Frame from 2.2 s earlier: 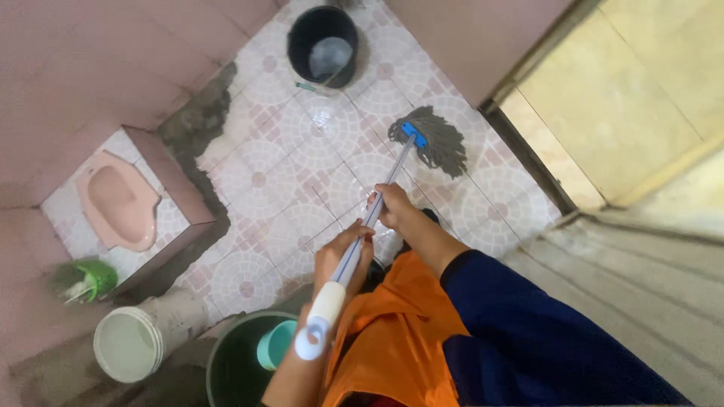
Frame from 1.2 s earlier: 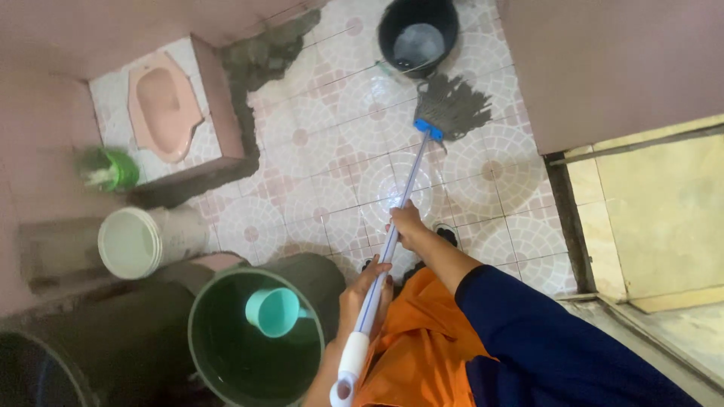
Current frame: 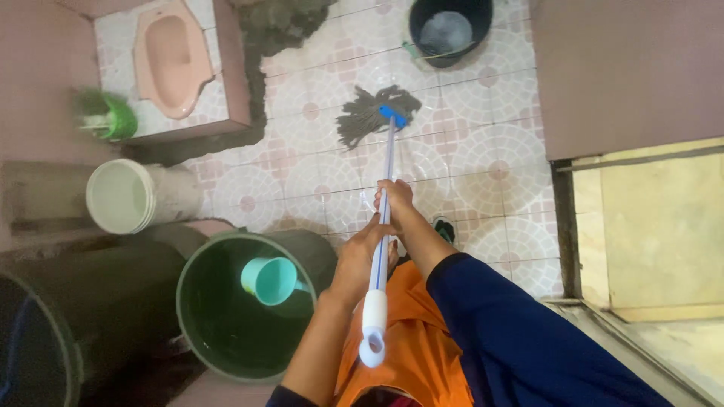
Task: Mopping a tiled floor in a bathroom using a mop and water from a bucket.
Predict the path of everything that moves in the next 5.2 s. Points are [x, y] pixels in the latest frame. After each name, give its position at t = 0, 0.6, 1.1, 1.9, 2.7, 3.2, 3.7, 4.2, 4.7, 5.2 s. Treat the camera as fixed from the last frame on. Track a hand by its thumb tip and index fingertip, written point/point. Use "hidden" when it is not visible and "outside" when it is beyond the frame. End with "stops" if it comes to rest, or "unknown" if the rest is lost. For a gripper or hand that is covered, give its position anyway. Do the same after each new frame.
string mop with pale blue handle: [386, 198] [420, 220] [314, 254] [374, 215] [427, 242] [358, 239] [408, 182] [418, 175] [391, 73] outside
left hand: [394, 246]/[393, 229] [388, 278]/[398, 262] [281, 317]/[284, 296] [398, 255]/[399, 241] [411, 296]/[418, 282] [360, 288]/[359, 274] [420, 189]/[412, 182] [434, 168]/[428, 156] [402, 89]/[401, 76] [399, 19]/[394, 9]
right hand: [378, 182]/[384, 184] [423, 203]/[425, 206] [324, 233]/[328, 234] [373, 207]/[372, 208] [431, 223]/[429, 228] [365, 218]/[365, 229] [417, 235]/[412, 200] [479, 192]/[494, 193] [451, 41]/[461, 42] outside

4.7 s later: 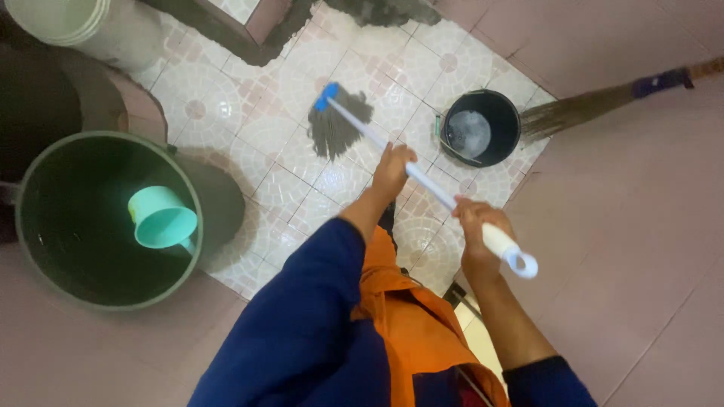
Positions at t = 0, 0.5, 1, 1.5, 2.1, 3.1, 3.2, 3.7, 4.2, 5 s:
string mop with pale blue handle: [407, 166] [445, 112] [485, 85] [476, 87] [384, 10] [230, 70] [211, 63] [211, 33] [185, 11] [275, 102]
left hand: [405, 167]/[412, 160] [448, 124]/[450, 115] [520, 86]/[517, 77] [473, 107]/[471, 93] [399, 33]/[392, 23] [266, 76]/[257, 64] [245, 71]/[235, 59] [260, 41]/[245, 36] [234, 25]/[220, 11] [302, 95]/[290, 101]
right hand: [465, 214]/[469, 222] [570, 124]/[572, 132] unknown

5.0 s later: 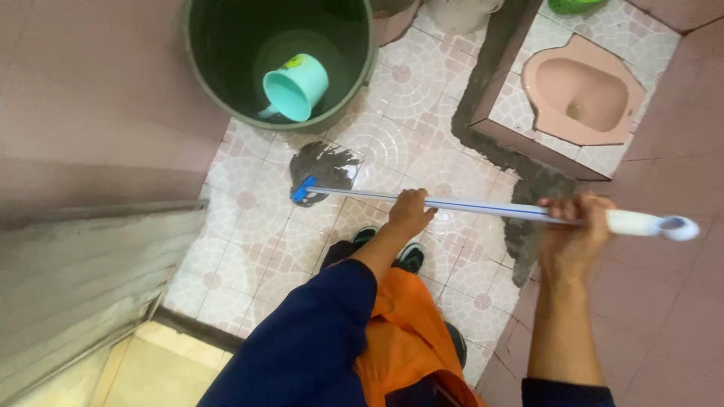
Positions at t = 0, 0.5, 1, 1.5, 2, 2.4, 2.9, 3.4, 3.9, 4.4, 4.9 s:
string mop with pale blue handle: [428, 202] [455, 232] [540, 228] [472, 273] [324, 295] [274, 342] [277, 286] [283, 155] [278, 177] [200, 274] [189, 328]
left hand: [436, 211]/[428, 198] [441, 227]/[438, 212] [532, 228]/[534, 214] [484, 267]/[477, 253] [348, 270]/[338, 261] [300, 297]/[284, 297] [303, 241]/[289, 244] [319, 138]/[306, 133] [312, 159]/[296, 151] [238, 245]/[224, 241] [229, 280]/[213, 283]
right hand: [590, 198]/[583, 211] [567, 280]/[590, 283] [670, 273]/[697, 287] [625, 306]/[641, 322] [396, 300]/[416, 299] [294, 354]/[309, 349] [309, 316]/[324, 315] [331, 154]/[350, 153] [329, 120]/[349, 109] [198, 242]/[213, 232] [155, 327]/[164, 317]

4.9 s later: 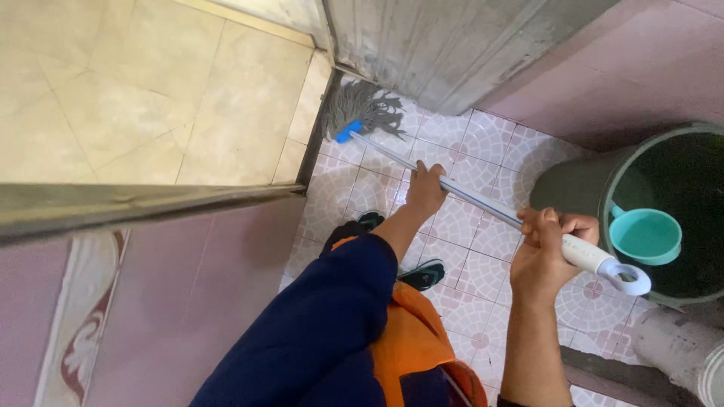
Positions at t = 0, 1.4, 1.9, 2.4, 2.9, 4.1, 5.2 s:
string mop with pale blue handle: [439, 181] [515, 266] [390, 232] [372, 262] [386, 195] [415, 172] [430, 210]
left hand: [447, 190]/[443, 174] [524, 269]/[521, 256] [407, 227]/[406, 214] [399, 254]/[396, 244] [412, 194]/[412, 178] [434, 180]/[430, 159] [449, 194]/[426, 179]
right hand: [547, 216]/[564, 229] [667, 355]/[689, 372] [463, 302]/[479, 313] [426, 324]/[448, 337] [427, 248]/[447, 259] [467, 229]/[486, 237] [531, 251]/[554, 260]

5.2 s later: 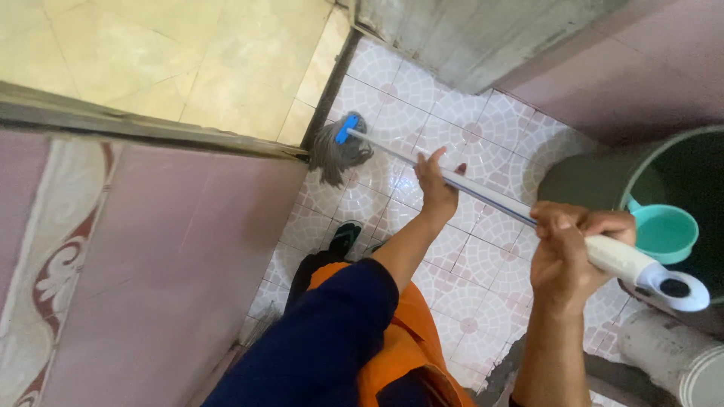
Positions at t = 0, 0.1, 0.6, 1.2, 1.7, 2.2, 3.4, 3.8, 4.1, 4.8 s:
string mop with pale blue handle: [448, 177] [471, 181] [603, 229] [555, 286] [408, 253] [444, 301] [456, 347] [404, 294] [405, 320] [524, 392]
left hand: [465, 167]/[444, 149] [487, 176]/[472, 158] [592, 247]/[595, 233] [551, 301]/[550, 285] [418, 262]/[423, 247] [442, 291]/[446, 268] [457, 357]/[458, 343] [409, 299]/[414, 287] [418, 318]/[408, 308] [506, 379]/[500, 369]
right hand: [561, 223]/[587, 234] [592, 241]/[614, 255] [702, 340]/outside outside [465, 363]/[476, 383] outside outside outside outside outside

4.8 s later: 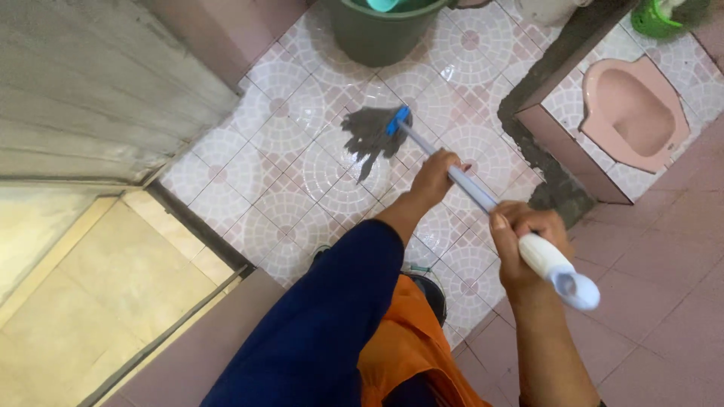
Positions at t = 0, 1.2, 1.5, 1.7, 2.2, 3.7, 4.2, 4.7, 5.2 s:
string mop with pale blue handle: [450, 170] [337, 253] [345, 242] [352, 208] [367, 113] [426, 81] [416, 122] [522, 61] [580, 17]
left hand: [467, 171]/[456, 173] [367, 242]/[361, 235] [389, 230]/[379, 219] [387, 196]/[380, 193] [387, 121]/[380, 123] [447, 128]/[443, 124] [422, 161]/[423, 155] [510, 93]/[508, 89] [565, 64]/[547, 65]
right hand: [495, 219]/[513, 234] [436, 283]/[455, 296] [464, 357]/[479, 358] [414, 290]/[427, 297] [438, 142]/[453, 149] [428, 75]/[434, 88] [423, 160]/[428, 171] [573, 86]/[576, 99] outside/[721, 38]

